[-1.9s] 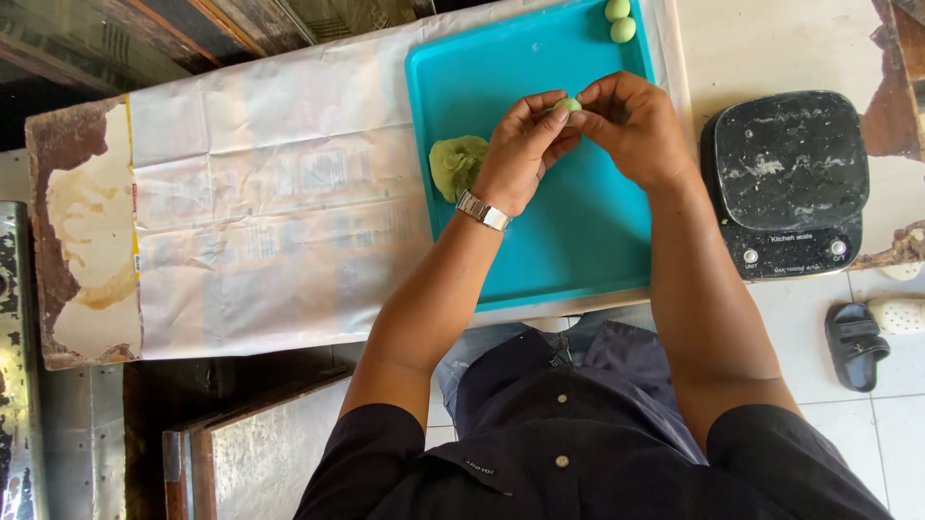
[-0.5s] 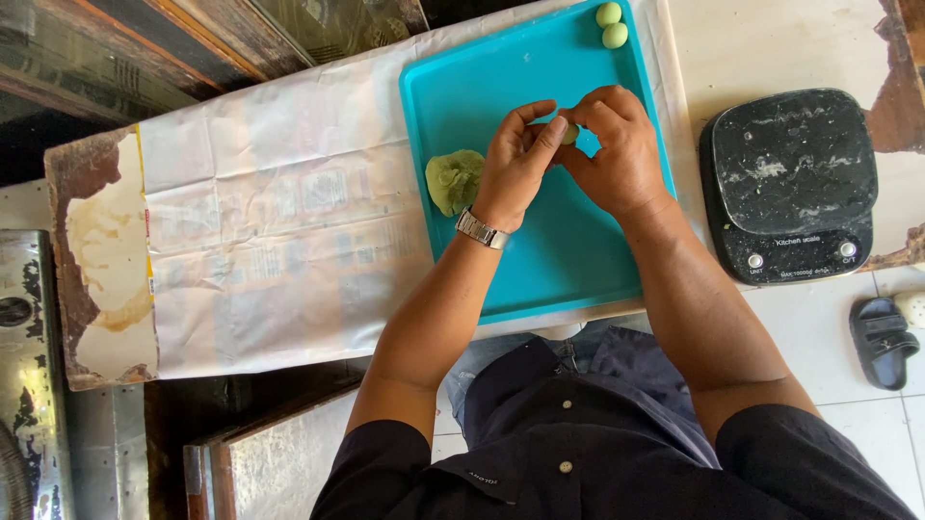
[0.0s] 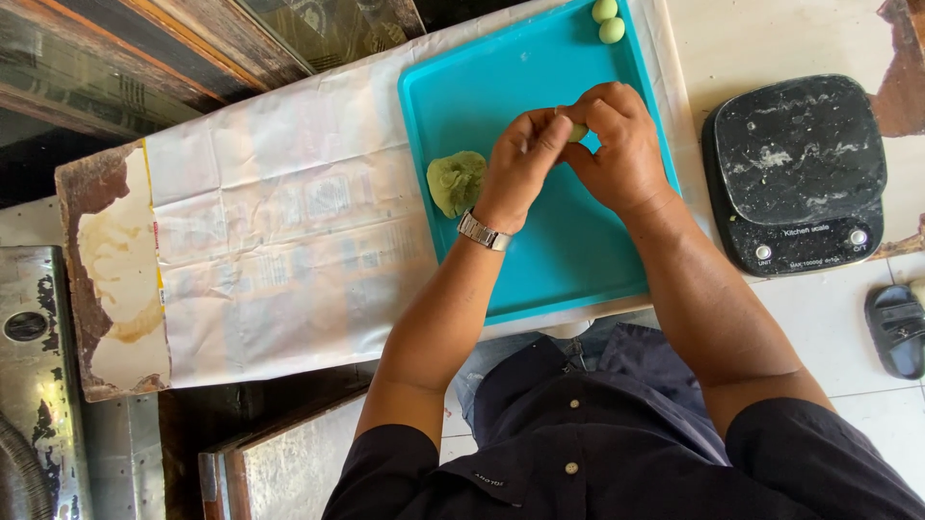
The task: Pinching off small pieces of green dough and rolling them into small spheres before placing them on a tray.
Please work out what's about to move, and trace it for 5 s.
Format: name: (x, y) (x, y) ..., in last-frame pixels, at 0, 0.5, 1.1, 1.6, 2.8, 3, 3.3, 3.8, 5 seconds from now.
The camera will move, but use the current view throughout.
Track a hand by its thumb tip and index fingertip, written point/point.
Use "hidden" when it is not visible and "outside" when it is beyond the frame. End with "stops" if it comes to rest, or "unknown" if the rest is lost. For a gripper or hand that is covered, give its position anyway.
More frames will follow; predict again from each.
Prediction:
left hand: (560, 124)/(569, 119) (564, 131)/(555, 98) (558, 128)/(561, 97) (558, 130)/(560, 101) (554, 123)/(555, 102) (553, 122)/(557, 102) (543, 117)/(557, 110) (549, 118)/(558, 110) (541, 118)/(553, 107)

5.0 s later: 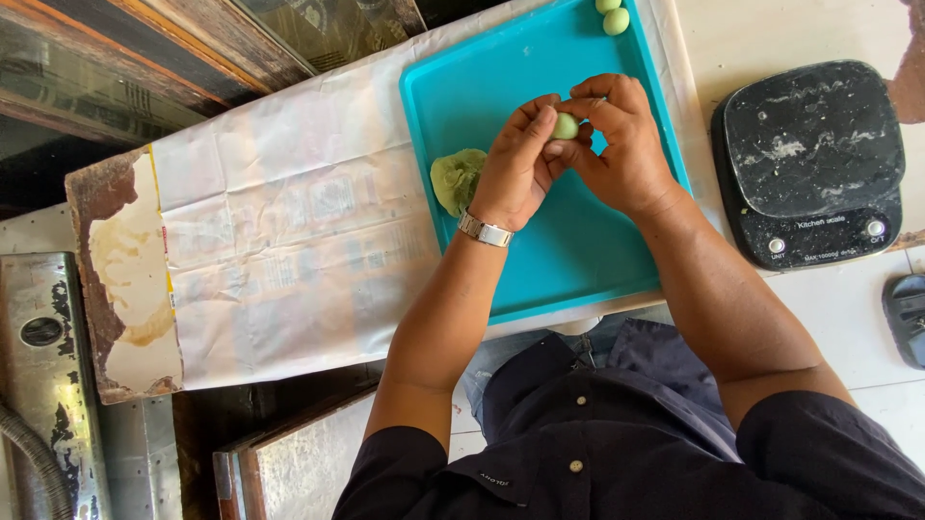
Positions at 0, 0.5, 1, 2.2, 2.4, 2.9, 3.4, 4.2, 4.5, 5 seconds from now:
small green dough ball: (564, 126) (562, 123) (561, 126) (564, 113) (568, 113) (572, 112) (629, 50) (621, 48) stops
left hand: (544, 113)/(556, 102) (544, 114)/(553, 101) (546, 113)/(555, 105) (547, 116)/(553, 97) (555, 119)/(555, 98) (558, 120)/(561, 98) (581, 136)/(580, 124) (589, 141)/(583, 129) (588, 141)/(583, 128) (582, 134)/(575, 119)
right hand: (552, 142)/(559, 98) (559, 135)/(561, 101) (553, 139)/(556, 102) (566, 126)/(570, 93) (567, 126)/(571, 93) (566, 126)/(574, 96) (627, 57)/(635, 43) (633, 38)/(644, 23) (669, 24)/(658, 25) (611, 60)/(635, 33)

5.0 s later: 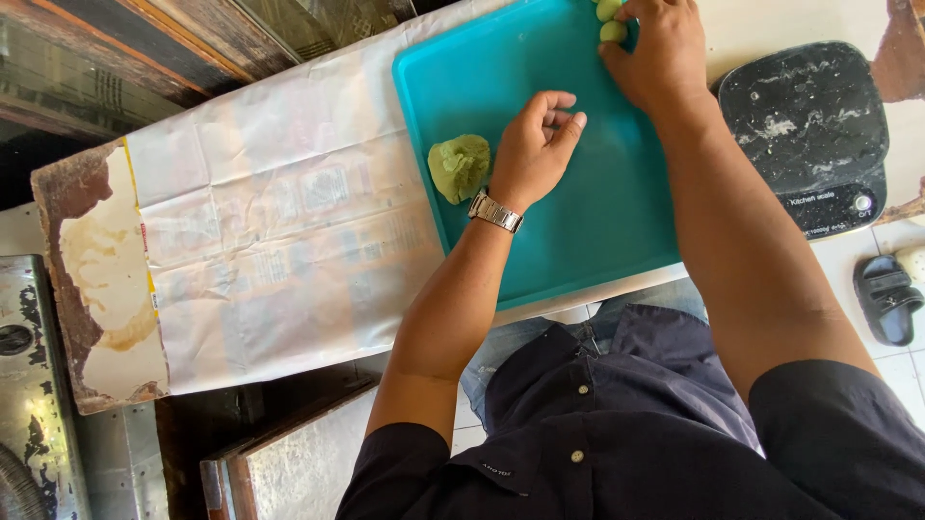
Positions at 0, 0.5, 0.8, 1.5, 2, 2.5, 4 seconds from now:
small green dough ball: (613, 32) (571, 91) (576, 99) (559, 99) (581, 107) (598, 111) (556, 71)
left hand: (580, 117)/(572, 102) (562, 98)/(570, 73) (571, 105)/(579, 78) (570, 97)/(574, 91) (572, 123)/(567, 97) (596, 124)/(598, 95) (559, 90)/(550, 64)
right hand: (602, 45)/(626, 16) (585, 99)/(588, 73) (587, 100)/(588, 87) (590, 84)/(595, 77) (476, 145)/(470, 148) (614, 103)/(614, 89) (561, 62)/(554, 60)

